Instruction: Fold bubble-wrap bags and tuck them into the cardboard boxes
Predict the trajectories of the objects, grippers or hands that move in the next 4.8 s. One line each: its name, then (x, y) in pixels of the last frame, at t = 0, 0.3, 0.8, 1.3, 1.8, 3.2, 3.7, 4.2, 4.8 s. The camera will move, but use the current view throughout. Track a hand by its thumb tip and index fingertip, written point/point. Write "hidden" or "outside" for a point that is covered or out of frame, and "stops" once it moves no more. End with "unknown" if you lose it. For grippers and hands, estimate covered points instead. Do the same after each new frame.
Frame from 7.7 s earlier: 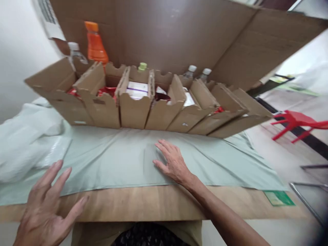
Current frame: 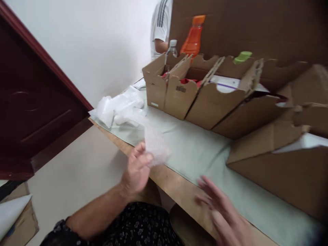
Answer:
long bubble-wrap bag: (151, 140) (190, 192) (211, 194) (240, 185) (215, 189) (200, 177) (193, 180) (197, 180) (193, 187)
left hand: (153, 155)/(154, 148) (199, 234)/(200, 229) (184, 166)/(187, 157) (192, 153)/(193, 145) (174, 166)/(169, 165) (146, 151)/(151, 151) (180, 178)/(187, 163) (184, 184)/(188, 164) (156, 184)/(170, 183)

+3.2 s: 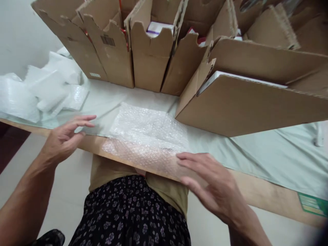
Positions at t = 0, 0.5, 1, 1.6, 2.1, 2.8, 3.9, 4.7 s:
long bubble-wrap bag: (146, 138) (151, 142) (152, 141) (149, 148) (155, 146) (154, 142) (152, 142) (141, 146)
left hand: (90, 133)/(97, 131) (140, 145)/(144, 129) (143, 149)/(144, 130) (115, 161)/(128, 154) (119, 140)/(117, 142) (120, 134)/(118, 134) (130, 154)/(136, 147) (120, 115)/(131, 116)
right hand: (178, 174)/(175, 163) (161, 151)/(161, 137) (167, 149)/(165, 136) (182, 176)/(173, 172) (194, 155)/(191, 159) (184, 152)/(191, 136) (182, 158)/(173, 155) (189, 180)/(188, 179)

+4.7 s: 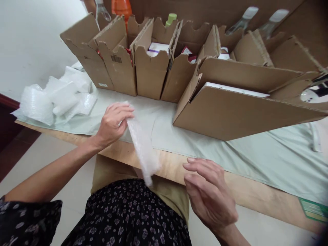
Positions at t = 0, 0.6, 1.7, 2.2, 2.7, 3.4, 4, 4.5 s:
long bubble-wrap bag: (142, 147) (152, 114) (141, 134) (141, 132) (140, 130) (139, 131) (142, 129) (143, 125)
left hand: (125, 118)/(133, 119) (158, 102)/(154, 100) (131, 158)/(139, 158) (130, 147)/(133, 136) (132, 158)/(135, 145) (132, 147)/(136, 137) (133, 133)/(136, 122) (131, 130)/(129, 118)
right hand: (185, 175)/(183, 172) (165, 144)/(158, 122) (155, 160)/(157, 144) (147, 149)/(148, 138) (145, 153)/(140, 152) (148, 142)/(143, 140) (149, 136)/(145, 127) (150, 131)/(146, 127)

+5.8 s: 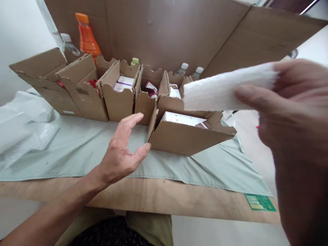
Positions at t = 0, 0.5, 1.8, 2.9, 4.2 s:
cardboard box holding a white carton: (189, 128) (189, 128) (189, 128) (183, 156) (247, 134)
long bubble-wrap bag: (228, 89) (169, 110) (161, 118) (161, 118) hidden
left hand: (146, 144)/(145, 116) (154, 138)/(153, 115) (157, 145)/(151, 123) (139, 185)/(134, 160) (246, 189)/(258, 157)
right hand: (225, 91)/(234, 82) (173, 105)/(173, 101) (233, 145)/(236, 137) (210, 178)/(207, 168) (286, 111)/(248, 112)

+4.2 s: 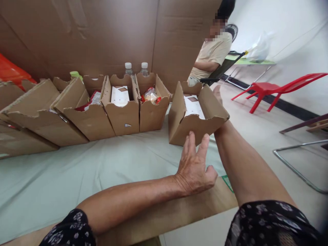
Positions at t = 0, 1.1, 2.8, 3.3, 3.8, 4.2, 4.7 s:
cardboard box holding a white carton: (196, 115) (175, 101) stops
cardboard box holding a red snack packet: (153, 103) (153, 103) (109, 134) (108, 130) stops
small bubble-wrap bag: hidden hidden hidden outside outside outside (34, 210)
left hand: (210, 172)/(208, 135) (88, 173)/(92, 165) (72, 172)/(55, 150) outside outside outside/(24, 245) (8, 223)/(17, 201)
right hand: (220, 83)/(196, 92) (189, 124)/(193, 122) (125, 150)/(132, 146) unknown

